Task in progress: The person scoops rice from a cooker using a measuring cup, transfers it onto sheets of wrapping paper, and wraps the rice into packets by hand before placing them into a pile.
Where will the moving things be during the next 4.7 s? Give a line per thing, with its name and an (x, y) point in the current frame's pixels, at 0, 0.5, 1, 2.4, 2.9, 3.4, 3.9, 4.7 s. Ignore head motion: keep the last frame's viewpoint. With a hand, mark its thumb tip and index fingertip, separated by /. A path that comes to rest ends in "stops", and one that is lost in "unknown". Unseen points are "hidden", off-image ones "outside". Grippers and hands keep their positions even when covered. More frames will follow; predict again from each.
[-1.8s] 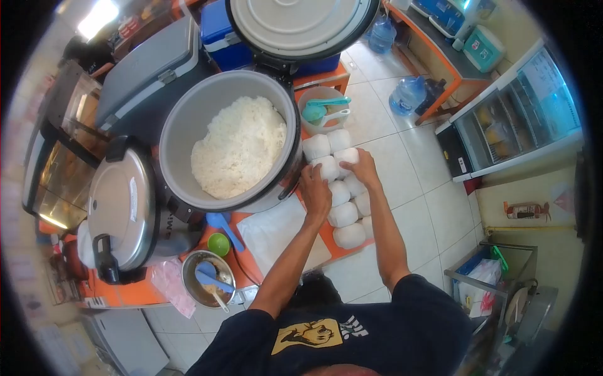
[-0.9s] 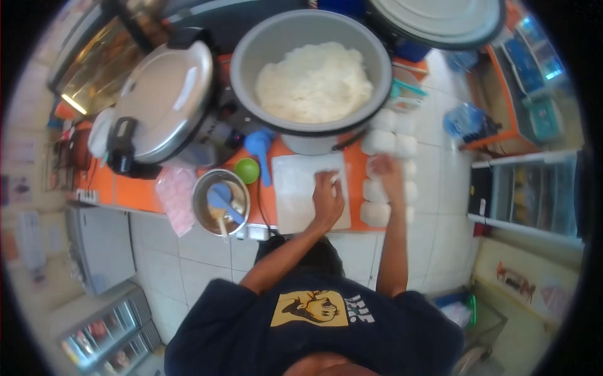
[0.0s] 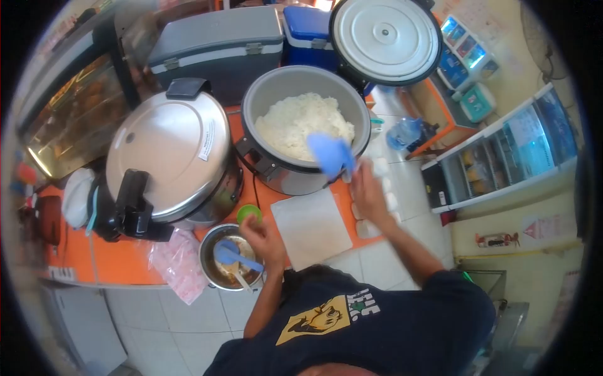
blue plastic measuring scoop: (329, 153) (326, 121) (301, 137) (281, 144) (299, 151) (284, 144) (279, 141) (347, 198)
left hand: (267, 216)/(249, 213) (309, 181)/(272, 172) (308, 180)/(269, 172) (304, 180)/(266, 168) (293, 195)/(275, 175) (290, 198)/(275, 179) (290, 198)/(273, 179) (298, 251)/(292, 226)
right hand: (353, 172)/(352, 164) (344, 126)/(348, 129) (319, 124)/(319, 124) (298, 145)/(305, 144) (323, 149)/(327, 150) (304, 143)/(310, 140) (295, 139)/(300, 139) (361, 214)/(351, 212)

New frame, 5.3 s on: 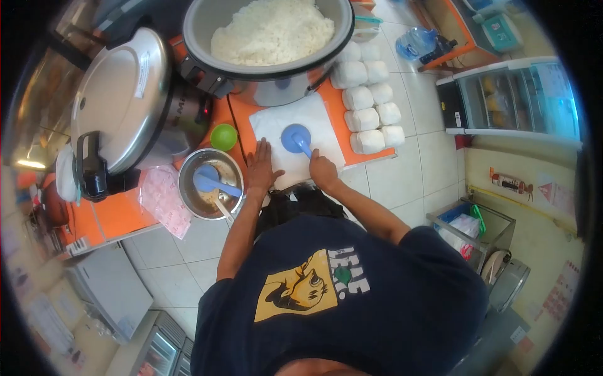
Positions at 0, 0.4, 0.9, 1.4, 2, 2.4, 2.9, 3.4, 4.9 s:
blue plastic measuring scoop: (297, 139) (272, 127) (228, 119) stops
right hand: (313, 158)/(318, 155) (287, 145)/(296, 139) (314, 109)/(312, 101) (306, 112)/(306, 103) (315, 114)/(315, 113) (300, 118)/(295, 114) (309, 140)/(301, 133) (313, 144)/(299, 136) (309, 143)/(306, 132)

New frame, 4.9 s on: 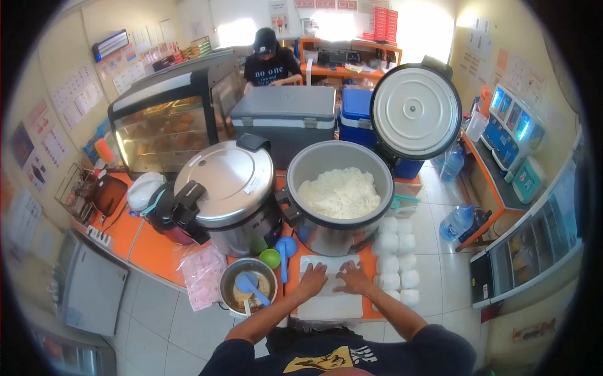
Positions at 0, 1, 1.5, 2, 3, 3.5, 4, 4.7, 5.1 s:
left hand: (321, 280)/(323, 274) (325, 279)/(325, 271) (322, 283)/(318, 275) (318, 277)/(318, 272) (312, 281)/(303, 273) (330, 275)/(329, 269) (336, 279)/(336, 272) (319, 279)/(318, 267) (317, 278)/(318, 274)
right hand: (338, 285)/(339, 277) (330, 281)/(330, 274) (333, 283)/(333, 277) (329, 272)/(330, 271) (332, 274)/(332, 272) (333, 273)/(333, 271) (334, 271)/(337, 266) (342, 282)/(347, 271) (344, 280)/(348, 273)

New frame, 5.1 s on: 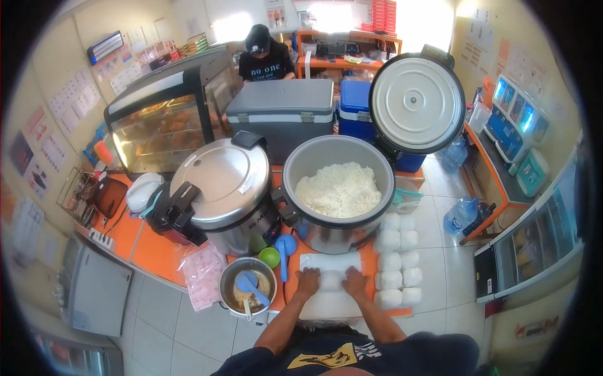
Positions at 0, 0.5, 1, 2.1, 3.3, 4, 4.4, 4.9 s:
left hand: (317, 277)/(318, 273) (314, 293)/(316, 285) (311, 291)/(316, 287) (316, 285)/(313, 280) (335, 281)/(322, 278) (345, 272)/(303, 246) unknown
right hand: (345, 278)/(348, 272) (347, 290)/(346, 285) (351, 289)/(346, 286) (346, 284)/(346, 280) (335, 278)/(342, 279) (455, 205)/(421, 160) (459, 219)/(433, 163) (453, 228)/(426, 173)

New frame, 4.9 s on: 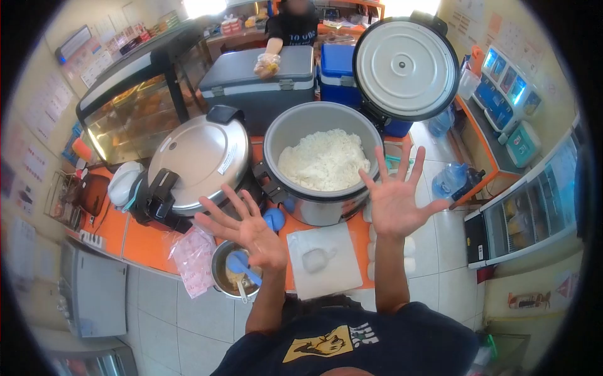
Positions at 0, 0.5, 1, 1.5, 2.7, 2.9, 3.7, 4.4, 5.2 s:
white paper rice wrapper: (316, 259) (316, 259) (316, 259) (316, 259) (315, 257) (315, 255) (311, 234) (315, 227) (312, 219)
left hand: (249, 265)/(195, 212) (306, 248)/(307, 253) (305, 262)/(302, 264) (304, 275)/(302, 274) (314, 259)/(297, 257) (316, 256)/(300, 257) (304, 231)/(305, 232) (303, 223)/(312, 225) (302, 216)/(312, 217)
right hand: (452, 207)/(423, 146) (329, 253)/(328, 249) (152, 191)/(148, 173) (263, 276)/(252, 274) (320, 254)/(327, 251) (314, 254)/(324, 255) (307, 238)/(318, 234) (308, 232)/(315, 226) (310, 217)/(317, 218)

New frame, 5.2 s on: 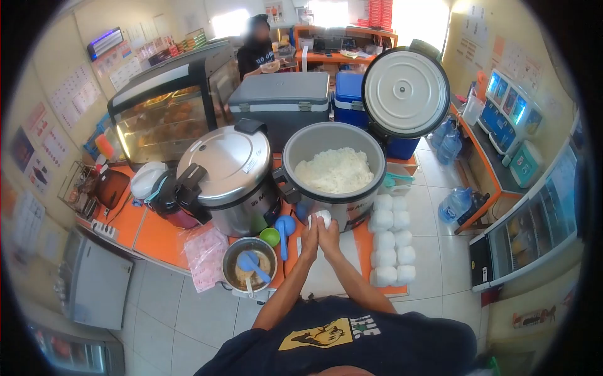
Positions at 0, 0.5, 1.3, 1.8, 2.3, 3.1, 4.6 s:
white paper rice wrapper: (320, 219) (324, 219) (351, 235) (385, 246) (387, 231) (390, 234) (386, 226)
left hand: (312, 213)/(321, 217) (317, 214)/(327, 215) (344, 231)/(354, 233) (376, 238)/(378, 245) (385, 215)/(377, 214) (387, 215)/(375, 218) (390, 222)/(374, 217)
right hand: (319, 215)/(324, 219) (324, 216)/(330, 218) (351, 232)/(351, 234) (387, 236)/(389, 238) (381, 236)/(396, 226) (401, 223)/(416, 224) (392, 224)/(397, 227)

